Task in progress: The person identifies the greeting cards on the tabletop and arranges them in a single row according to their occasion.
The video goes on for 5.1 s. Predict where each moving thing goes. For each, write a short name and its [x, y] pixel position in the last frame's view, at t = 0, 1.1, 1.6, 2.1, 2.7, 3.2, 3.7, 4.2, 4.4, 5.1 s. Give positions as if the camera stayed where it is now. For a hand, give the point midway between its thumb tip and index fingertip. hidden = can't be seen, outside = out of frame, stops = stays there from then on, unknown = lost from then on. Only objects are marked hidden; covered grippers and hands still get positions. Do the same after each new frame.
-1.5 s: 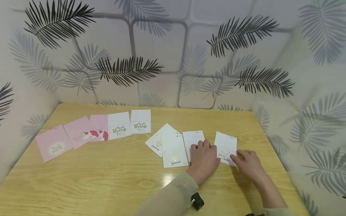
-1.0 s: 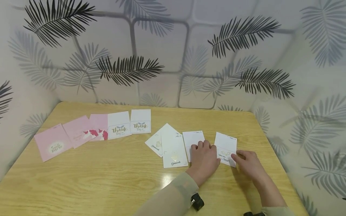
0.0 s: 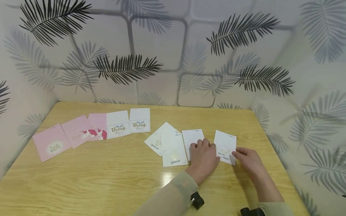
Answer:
white greeting card with heart design: [225, 147] [225, 146] [228, 144] [233, 141] [236, 136] [239, 133] [241, 132] [243, 133] stops
left hand: [213, 149] [213, 150] [214, 148] [217, 142] [221, 139] [226, 139] [230, 141] [234, 143] [234, 145] [237, 145]
right hand: [231, 146] [231, 146] [235, 146] [238, 143] [242, 138] [246, 134] [247, 134] stops

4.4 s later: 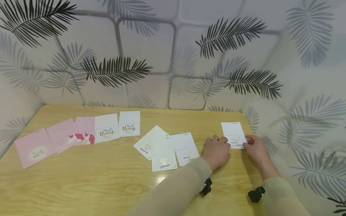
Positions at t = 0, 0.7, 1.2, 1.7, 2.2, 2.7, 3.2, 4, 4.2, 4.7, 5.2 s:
left hand: [225, 147] [228, 148] [228, 148] [228, 148] [228, 147] [223, 140] [202, 139] [176, 148] [177, 149] [177, 152] [178, 153]
right hand: [241, 138] [239, 139] [239, 139] [240, 139] [241, 138] [238, 135] [224, 135] [201, 142] [199, 144] [197, 148] [196, 149]

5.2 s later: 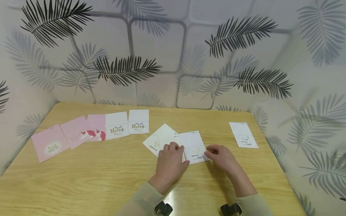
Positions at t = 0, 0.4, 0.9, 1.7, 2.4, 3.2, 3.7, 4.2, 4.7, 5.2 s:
white greeting card with heart design: [193, 147] [193, 147] [193, 147] [198, 142] [207, 137] [219, 134] [222, 134] stops
left hand: [185, 151] [186, 151] [186, 151] [187, 146] [198, 144] [210, 140] [214, 139] stops
right hand: [204, 147] [203, 148] [203, 148] [208, 145] [217, 142] [228, 140] stops

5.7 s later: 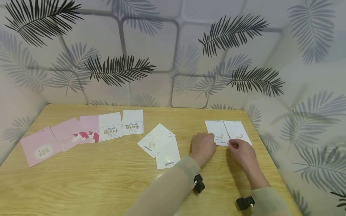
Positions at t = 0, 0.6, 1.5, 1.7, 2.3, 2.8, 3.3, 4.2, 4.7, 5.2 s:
left hand: [211, 140] [210, 140] [204, 134] [198, 134] [175, 137] [155, 145] [155, 150] [157, 152] [157, 152] [159, 150]
right hand: [225, 141] [225, 141] [220, 138] [214, 138] [195, 140] [184, 142] [181, 142] stops

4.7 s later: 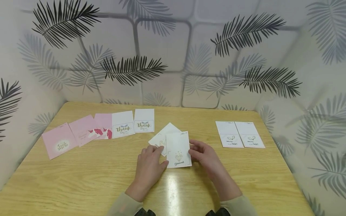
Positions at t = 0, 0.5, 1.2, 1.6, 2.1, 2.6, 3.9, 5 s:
white greeting card with gold diamond design: [178, 149] [179, 146] [189, 139] [194, 138] [201, 135] [206, 133] stops
left hand: [167, 151] [169, 149] [178, 143] [184, 144] [191, 143] [197, 141] [198, 139] [198, 138]
right hand: [189, 143] [190, 142] [200, 137] [204, 137] [211, 135] [216, 136] [216, 139] [213, 140]

